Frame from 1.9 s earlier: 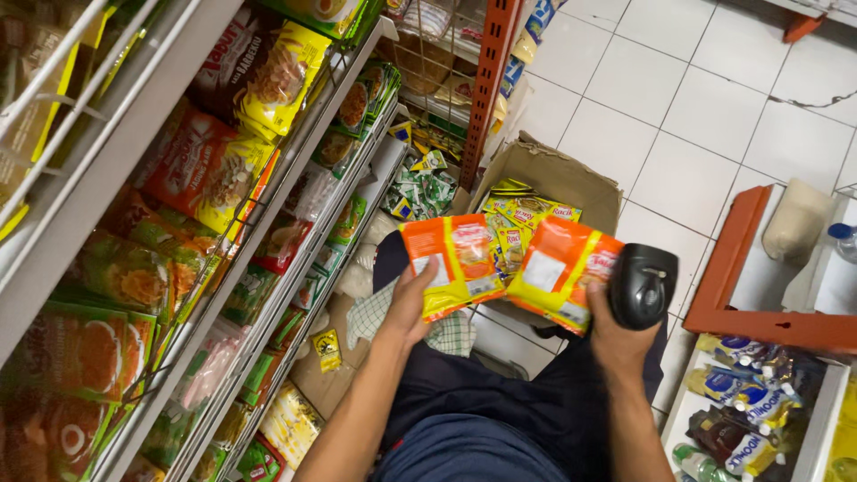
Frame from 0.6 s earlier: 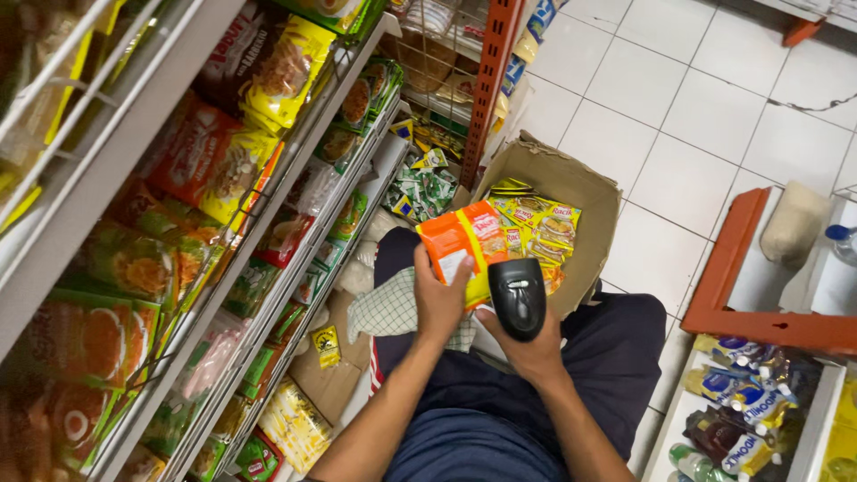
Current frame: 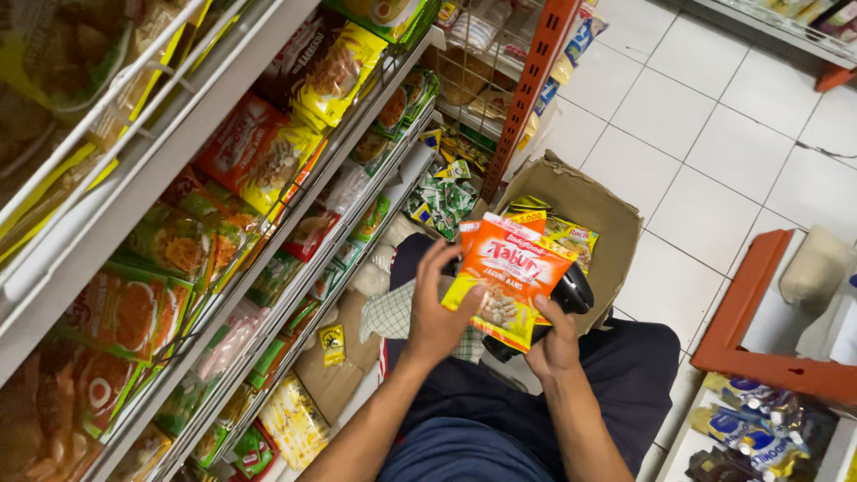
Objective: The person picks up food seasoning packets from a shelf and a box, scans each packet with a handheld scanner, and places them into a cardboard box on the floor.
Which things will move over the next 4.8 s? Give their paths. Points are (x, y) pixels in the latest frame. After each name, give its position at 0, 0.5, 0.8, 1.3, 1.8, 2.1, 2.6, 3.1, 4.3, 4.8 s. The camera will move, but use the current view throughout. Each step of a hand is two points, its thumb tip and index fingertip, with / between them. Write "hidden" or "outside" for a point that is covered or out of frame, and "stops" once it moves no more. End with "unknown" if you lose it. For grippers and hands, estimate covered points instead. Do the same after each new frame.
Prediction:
black handheld barcode scanner: (568, 292) (522, 279) (475, 240) (397, 202) (351, 165) (353, 155) (345, 145) (349, 143) (560, 289) (538, 271)
orange Taburi seasoning packets: (508, 281) (440, 266) (371, 263) (290, 228) (248, 207) (249, 185) (250, 179) (260, 163) stops
left hand: (478, 289)/(455, 254) (419, 293)/(394, 268) (363, 303)/(346, 270) (310, 288)/(270, 267) (277, 278)/(242, 263) (263, 257)/(245, 260) (246, 239)/(231, 242) (274, 232)/(261, 224) (508, 273)/(510, 261) (512, 252)/(516, 242)
right hand: (535, 298)/(530, 268) (477, 307)/(492, 274) (430, 270)/(441, 239) (355, 233)/(370, 208) (313, 193)/(323, 175) (313, 185)/(326, 171) (307, 173)/(319, 160) (315, 169)/(336, 157) (549, 284)/(549, 283) (529, 265)/(527, 268)

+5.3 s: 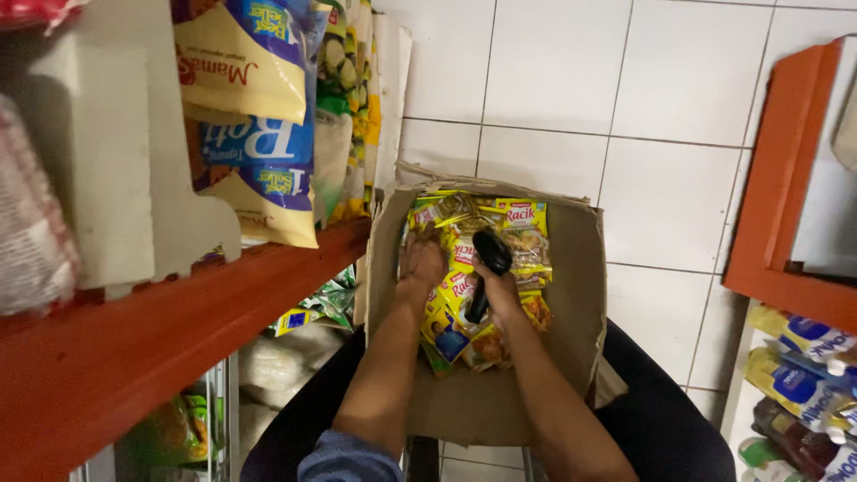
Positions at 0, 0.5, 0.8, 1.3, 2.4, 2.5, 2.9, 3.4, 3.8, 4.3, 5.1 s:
black handheld barcode scanner: (489, 261) (501, 296) (528, 316) outside outside outside outside outside outside outside outside
yellow Racik seasoning packets: hidden (426, 254) (461, 307) outside outside outside outside outside outside outside outside
left hand: (442, 254)/(436, 232) (438, 281)/(437, 275) (452, 326)/(446, 296) outside outside outside outside outside outside outside outside
right hand: (475, 263)/(475, 260) (483, 300)/(485, 302) (511, 319)/(505, 321) outside outside outside outside outside outside outside outside

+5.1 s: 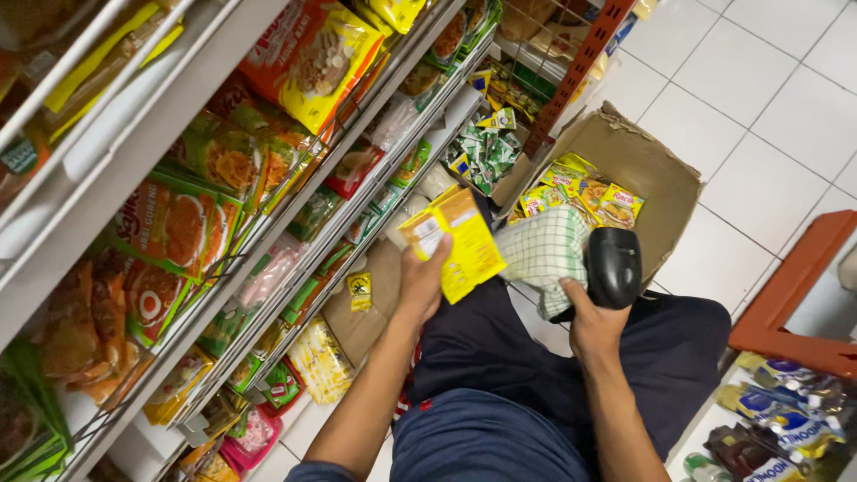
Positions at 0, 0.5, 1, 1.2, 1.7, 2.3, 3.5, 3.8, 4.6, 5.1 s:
black handheld barcode scanner: (612, 268) (531, 280) (613, 271) (600, 268) (657, 270) (678, 273) (550, 273) (537, 275) (551, 239) (578, 240)
yellow Racik seasoning packets: (454, 242) (500, 242) (495, 273) (509, 268) (522, 260) (504, 252) (461, 229) (390, 218) (513, 292) (500, 258)
green and white checkered cloth: (545, 253) (561, 246) (568, 260) (558, 277) (601, 303) (600, 264) (526, 305) (464, 260) (453, 330) (453, 330)
left hand: (448, 240)/(448, 225) (499, 245)/(514, 249) (480, 248)/(487, 237) (504, 247)/(506, 236) (470, 235)/(473, 228) (497, 242)/(506, 246) (448, 229)/(457, 238) (380, 225)/(391, 240) (495, 318)/(511, 314) (452, 288)/(440, 262)
right hand: (563, 284)/(590, 253) (519, 299)/(534, 273) (571, 281)/(591, 260) (566, 287)/(591, 251) (601, 273)/(640, 247) (626, 276)/(657, 248) (527, 305)/(540, 276) (504, 303)/(522, 277) (558, 251)/(533, 250) (536, 265)/(550, 244)

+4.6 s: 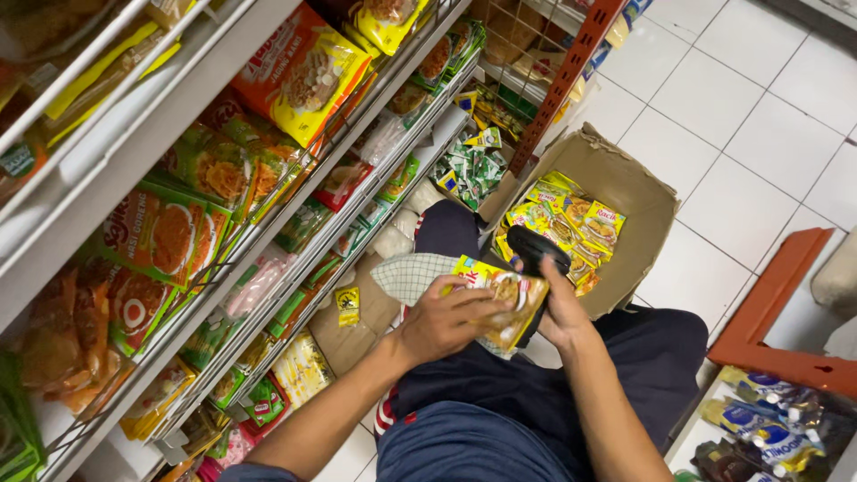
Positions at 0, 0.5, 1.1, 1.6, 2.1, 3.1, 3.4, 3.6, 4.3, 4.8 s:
black handheld barcode scanner: (537, 252) (563, 253) (527, 255) (480, 252) (471, 182) outside outside outside outside (697, 138)
yellow Racik seasoning packets: (501, 303) (488, 269) (447, 276) (373, 261) (327, 187) outside outside outside outside hidden
left hand: (483, 329)/(499, 324) (441, 299)/(429, 273) (417, 273)/(418, 258) (329, 280)/(305, 263) (282, 244)/(268, 219) outside outside outside outside (653, 146)/(663, 127)
right hand: (543, 263)/(519, 263) (522, 277)/(536, 257) (484, 273)/(495, 252) (429, 277)/(436, 247) (407, 213)/(425, 176) outside outside outside outside (655, 140)/(664, 124)

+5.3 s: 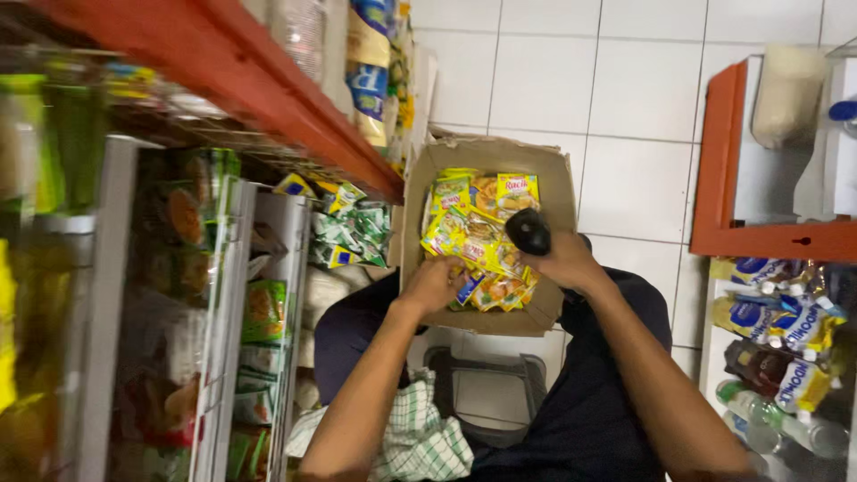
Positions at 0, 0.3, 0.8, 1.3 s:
black handheld barcode scanner: (528, 233) (506, 242) (490, 233) (491, 235)
left hand: (467, 277)/(465, 265) (458, 262)/(444, 247) (460, 256)/(431, 251) (450, 254)/(450, 259)
right hand: (518, 260)/(535, 257) (500, 265)/(512, 261) (488, 255)/(495, 249) (485, 257)/(494, 251)

